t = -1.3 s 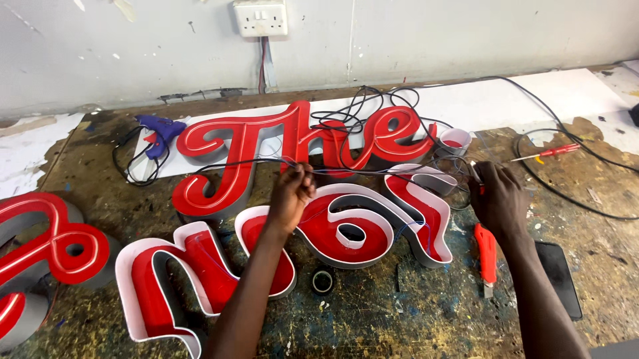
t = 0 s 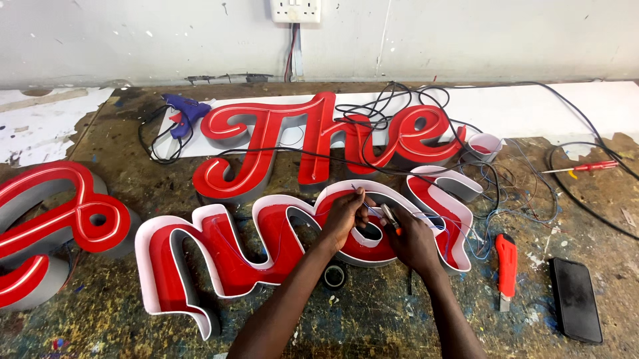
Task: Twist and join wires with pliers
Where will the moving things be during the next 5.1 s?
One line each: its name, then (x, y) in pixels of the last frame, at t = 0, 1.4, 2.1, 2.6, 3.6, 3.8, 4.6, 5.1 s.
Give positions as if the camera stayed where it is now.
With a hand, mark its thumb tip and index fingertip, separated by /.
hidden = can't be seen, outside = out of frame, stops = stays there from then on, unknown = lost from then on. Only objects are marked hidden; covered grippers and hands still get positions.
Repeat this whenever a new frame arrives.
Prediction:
orange-handled pliers: (394, 225) (414, 230) (414, 237) (412, 238) (408, 229) (399, 233) (392, 252) (406, 273)
thin blue and grey wires: (414, 211) (401, 200) (403, 208) (399, 207) (408, 206) (407, 213) (403, 222) (409, 227)
left hand: (363, 189)/(373, 203) (341, 208)/(345, 199) (341, 200)/(345, 196) (347, 182)/(350, 180) (374, 178)/(376, 179) (377, 186)/(375, 186) (358, 197)/(358, 195) (374, 197)/(366, 195)
right hand: (385, 225)/(388, 209) (399, 217)/(398, 222) (403, 221)/(400, 227) (399, 222)/(398, 227) (395, 214)/(390, 209) (387, 220)/(382, 210) (378, 241)/(369, 234) (394, 262)/(379, 258)

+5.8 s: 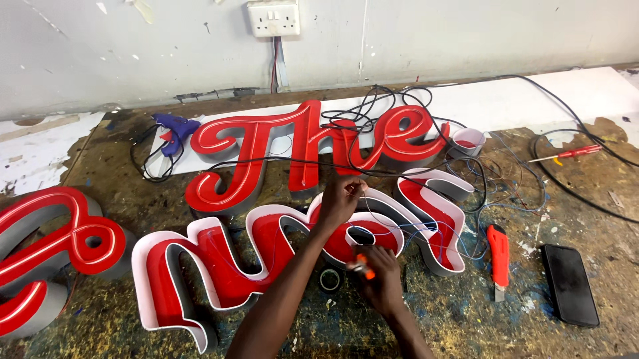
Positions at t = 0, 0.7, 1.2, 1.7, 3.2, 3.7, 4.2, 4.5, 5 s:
orange-handled pliers: (365, 270) (365, 230) (370, 219) (375, 212) (371, 233) (364, 224) (361, 221) (360, 217) (357, 215)
left hand: (366, 187)/(368, 187) (371, 190)/(371, 186) (364, 197)/(365, 192) (364, 201)/(365, 189) (361, 196)/(365, 192) (358, 201)/(361, 203) (354, 202)/(360, 200) (355, 191)/(364, 196) (350, 190)/(358, 196)
right hand: (354, 264)/(353, 249) (354, 245)/(350, 223) (358, 224)/(355, 214) (365, 210)/(363, 202) (354, 228)/(350, 223) (347, 224)/(346, 216) (342, 223)/(344, 217) (344, 233)/(346, 213) (343, 226)/(344, 209)

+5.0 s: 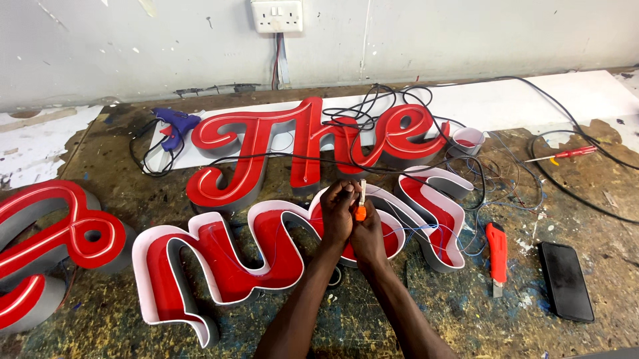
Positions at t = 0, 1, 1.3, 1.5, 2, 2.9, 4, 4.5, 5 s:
left hand: (356, 185)/(364, 192) (353, 186)/(359, 195) (349, 186)/(354, 191) (351, 187)/(356, 192) (352, 188)/(357, 193) (356, 187)/(361, 183) (351, 194)/(358, 202) (348, 196)/(351, 203) (365, 194)/(368, 188)

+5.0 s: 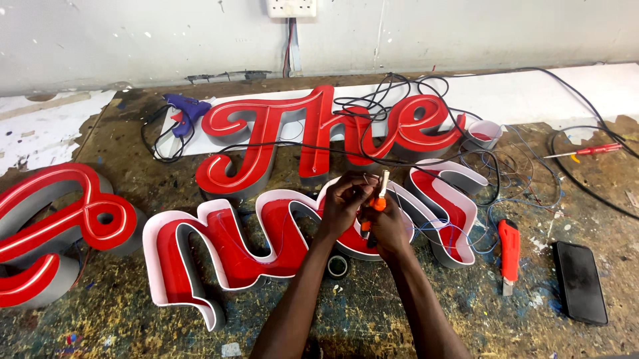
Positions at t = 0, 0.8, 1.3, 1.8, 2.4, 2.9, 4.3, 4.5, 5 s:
orange-handled pliers: (377, 203) (372, 206) (373, 206) (371, 209) (360, 208) (374, 197) (354, 261) (354, 290) (354, 290)
thin blue and grey wires: (417, 227) (417, 228) (418, 228) (416, 228) (415, 222) (418, 227) (409, 216) (402, 211) (403, 207)
left hand: (373, 187)/(376, 181) (358, 182)/(360, 182) (363, 187)/(365, 188) (362, 187)/(369, 195) (351, 191)/(355, 197) (359, 180)/(360, 181) (352, 183)/(356, 179) (347, 182)/(351, 177) (370, 191)/(373, 186)
right hand: (362, 216)/(367, 201) (358, 220)/(356, 201) (359, 218)/(357, 200) (358, 220)/(354, 209) (353, 213)/(356, 211) (361, 205)/(364, 197) (352, 254)/(353, 232) (407, 218)/(407, 208) (404, 219)/(402, 201)

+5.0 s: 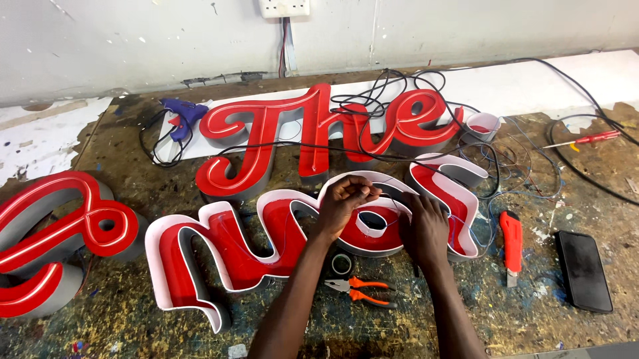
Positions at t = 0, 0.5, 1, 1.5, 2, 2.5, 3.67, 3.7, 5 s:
thin blue and grey wires: (402, 203) (411, 201) (414, 206) (414, 206) (404, 193) (431, 213) (430, 204) (430, 204) (406, 205)
left hand: (369, 188)/(372, 183) (381, 194)/(368, 171) (384, 220)/(390, 218) (394, 230)/(397, 225) (381, 180)/(380, 180) (378, 189)/(382, 188) (365, 189)/(370, 190) stops
right hand: (404, 215)/(401, 197) (413, 203)/(412, 192) (425, 195)/(425, 191) (422, 195)/(422, 192) (402, 200)/(405, 183) (389, 205)/(384, 194) (395, 188)/(390, 185) (393, 189)/(389, 185) (355, 260)/(355, 259)

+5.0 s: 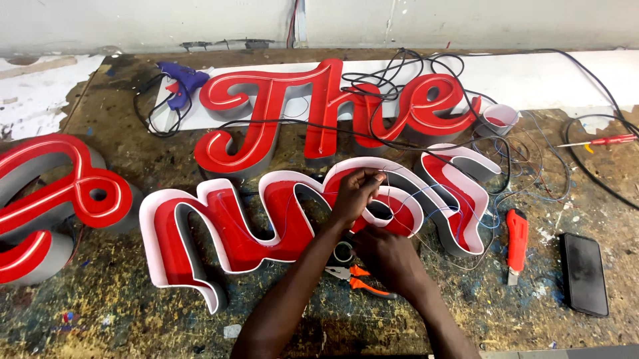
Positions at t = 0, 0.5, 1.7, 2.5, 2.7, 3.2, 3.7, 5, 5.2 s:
orange-handled pliers: (357, 277) (355, 271) (366, 200) (349, 217) (367, 202) (385, 182) (381, 191) (382, 194) (389, 195)
left hand: (380, 177)/(386, 178) (376, 203)/(381, 205) (352, 174)/(355, 171) (334, 173)/(339, 172) (337, 172)/(339, 171) (349, 179)/(353, 175) (363, 187)/(368, 182) (372, 197)/(372, 192) (384, 204)/(385, 206)
right hand: (359, 248)/(360, 247) (359, 282)/(347, 253) (367, 196)/(356, 188) (336, 246)/(329, 204) (358, 232)/(352, 194) (367, 184)/(374, 163) (376, 197)/(387, 164) (374, 200)/(382, 179) (374, 192)/(385, 189)

